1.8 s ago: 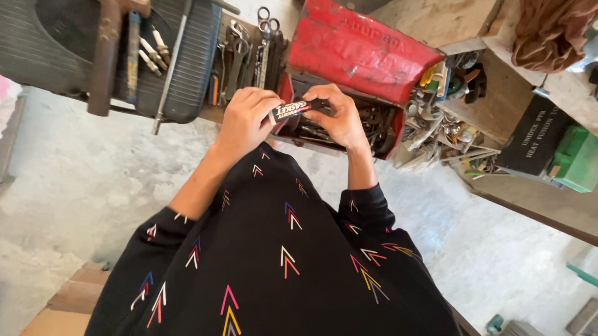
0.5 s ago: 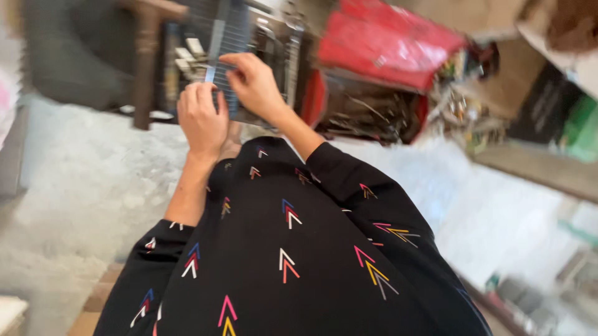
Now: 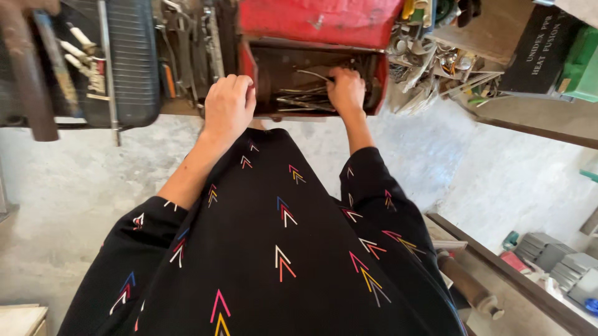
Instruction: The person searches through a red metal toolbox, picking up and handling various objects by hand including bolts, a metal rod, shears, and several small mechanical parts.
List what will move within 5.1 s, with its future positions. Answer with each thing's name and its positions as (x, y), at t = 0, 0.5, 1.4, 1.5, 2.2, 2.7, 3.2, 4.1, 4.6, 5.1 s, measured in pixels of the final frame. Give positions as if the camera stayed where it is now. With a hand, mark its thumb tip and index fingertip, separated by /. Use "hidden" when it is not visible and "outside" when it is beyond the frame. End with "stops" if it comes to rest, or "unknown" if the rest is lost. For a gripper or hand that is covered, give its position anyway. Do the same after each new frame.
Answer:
thin metal rod: (316, 75) (278, 47) (46, 47) (46, 49) (44, 64) stops
rusty metal pipe: hidden hidden hidden hidden (287, 63) (291, 69) (300, 75) (24, 72) (16, 52) (1, 82)
left hand: (253, 90)/(249, 86) (243, 83)/(236, 78) (62, 65)/(37, 53) (82, 58)/(58, 41) (275, 95)/(274, 77) (273, 84)/(266, 68) (288, 87)/(288, 54) (47, 75)/(17, 66) (59, 82)/(6, 59) (191, 71)/(175, 44)
right hand: (330, 81)/(331, 75) (290, 70)/(290, 63) (157, 91)/(150, 82) (171, 87)/(164, 79) (310, 68)/(306, 52) (309, 80)/(312, 63) (292, 84)/(297, 60) (78, 127)/(53, 123) (105, 114)/(85, 106) (208, 99)/(196, 89)

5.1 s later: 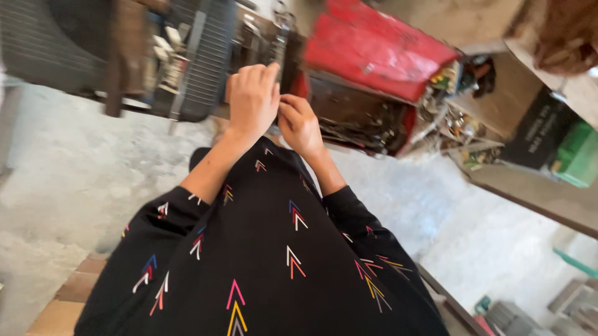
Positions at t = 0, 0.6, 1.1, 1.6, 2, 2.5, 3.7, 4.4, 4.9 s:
long dark metal rod: hidden hidden (376, 84) (331, 67) (275, 59) (243, 61) (252, 40) (244, 47) hidden
small red-tipped screwdriver: hidden hidden hidden hidden hidden hidden hidden (330, 118) (224, 52)
left hand: (278, 87)/(276, 63) (318, 120)/(318, 116) (319, 74)/(322, 64) (333, 81)/(334, 64) (275, 42)/(272, 40) (234, 22)/(225, 25) (248, 60)/(242, 46) (240, 60)/(228, 40) (238, 69)/(222, 59)
right hand: (282, 114)/(276, 103) (342, 130)/(344, 123) (381, 104)/(382, 90) (339, 86)/(327, 75) (284, 74)/(276, 54) (262, 106)/(245, 88) (342, 113)/(344, 102) (339, 129)/(339, 120) (241, 89)/(238, 81)

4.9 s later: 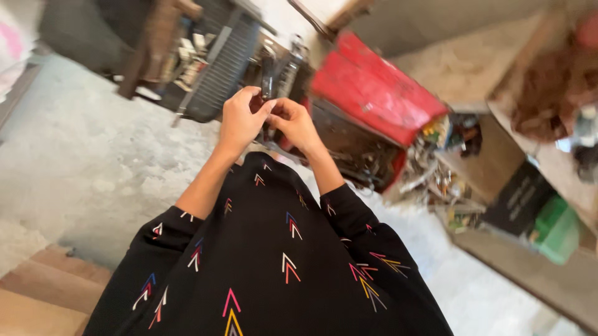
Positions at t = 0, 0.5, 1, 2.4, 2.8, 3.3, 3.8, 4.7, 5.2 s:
small red-tipped screwdriver: (266, 86) (154, 52) (157, 41) (149, 74) stops
short dark metal bit: hidden hidden hidden (329, 125) (326, 110) (165, 57) hidden hidden hidden
left hand: (271, 100)/(259, 90) (164, 70)/(155, 57) (172, 61)/(162, 46) (319, 129)/(320, 116) (319, 127)/(313, 122) (171, 72)/(160, 74) (253, 95)/(249, 92) (290, 117)/(286, 115) (302, 129)/(299, 125)
right hand: (268, 117)/(267, 110) (181, 77)/(191, 34) (196, 67)/(197, 37) (334, 135)/(337, 127) (329, 113)/(330, 100) (204, 89)/(199, 75) (291, 103)/(288, 100) (320, 137)/(321, 126) (337, 130)/(337, 123)

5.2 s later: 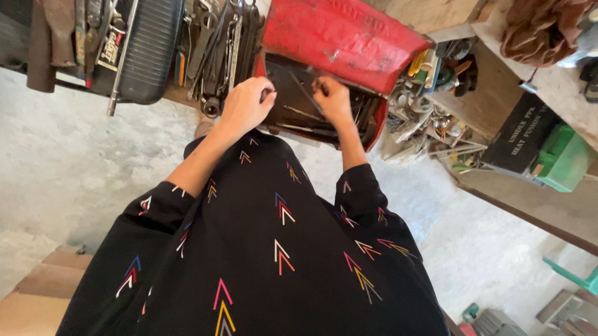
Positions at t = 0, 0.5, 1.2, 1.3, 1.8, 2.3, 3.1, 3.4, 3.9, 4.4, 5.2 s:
dark drill bit: (306, 93) (313, 95) (281, 82) (248, 69) (135, 29) (116, 19) (102, 3) (109, 4) hidden hidden hidden
short metal bolt: hidden (282, 85) (248, 80) (226, 73) (68, 26) (29, 4) (68, 17) (82, 15) (181, 57) (216, 50) hidden
left hand: (273, 95)/(269, 91) (282, 88)/(282, 82) (260, 81)/(262, 73) (243, 71)/(249, 64) (73, 25)/(65, 11) (35, 20)/(29, 9) (71, 32)/(68, 23) (87, 31)/(90, 24) (181, 69)/(179, 60) (218, 60)/(215, 50) (213, 77)/(205, 64)
right hand: (318, 92)/(317, 84) (306, 92)/(302, 86) (287, 101)/(285, 100) (255, 90)/(252, 90) (138, 37)/(124, 29) (107, 29)/(118, 8) (97, 13)/outside (107, 17)/outside (251, 67)/(251, 61) (327, 119)/(329, 111) (317, 116)/(314, 112)

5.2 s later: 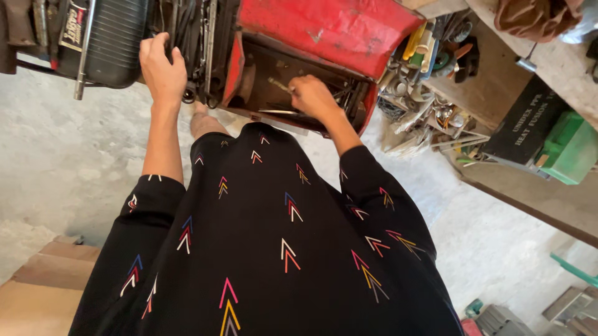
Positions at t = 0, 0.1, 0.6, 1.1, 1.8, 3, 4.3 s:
long pale drill bit: (285, 89) (302, 78) (267, 36) (15, 3) outside outside outside
black metal shears: hidden hidden hidden hidden hidden (286, 66) (106, 5)
left hand: (176, 49)/(165, 34) (176, 49)/(166, 33) (187, 42)/(189, 36) (30, 12)/(55, 25) outside (247, 79)/(242, 68) (149, 46)/(138, 43)
right hand: (296, 95)/(293, 90) (304, 84)/(303, 74) (280, 24)/(278, 15) (28, 52)/(0, 42) (99, 58)/(74, 44) (290, 76)/(290, 65) (166, 18)/(169, 17)

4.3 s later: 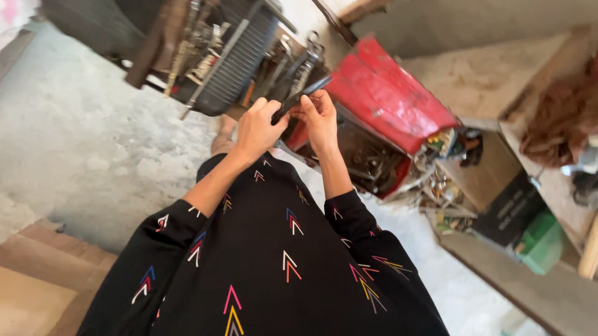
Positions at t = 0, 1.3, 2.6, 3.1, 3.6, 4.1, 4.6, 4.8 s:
black metal shears: (297, 98) (338, 111) (295, 71) (297, 81) (297, 81) hidden hidden hidden
silver-bladed scissors: (374, 180) (374, 180) (374, 180) (376, 177) (407, 175) (376, 129) (293, 77) (264, 61)
left hand: (288, 117)/(278, 112) (309, 124)/(316, 107) (284, 89)/(275, 66) (280, 89)/(270, 62) (294, 107)/(282, 74) (331, 141)/(330, 125) (276, 116)/(276, 88) (260, 110)/(257, 79)
right hand: (305, 98)/(306, 97) (319, 126)/(322, 109) (362, 154)/(365, 145) (358, 172)/(358, 162) (382, 176)/(384, 167) (338, 131)/(334, 121) (299, 97)/(290, 94) (280, 93)/(275, 89)

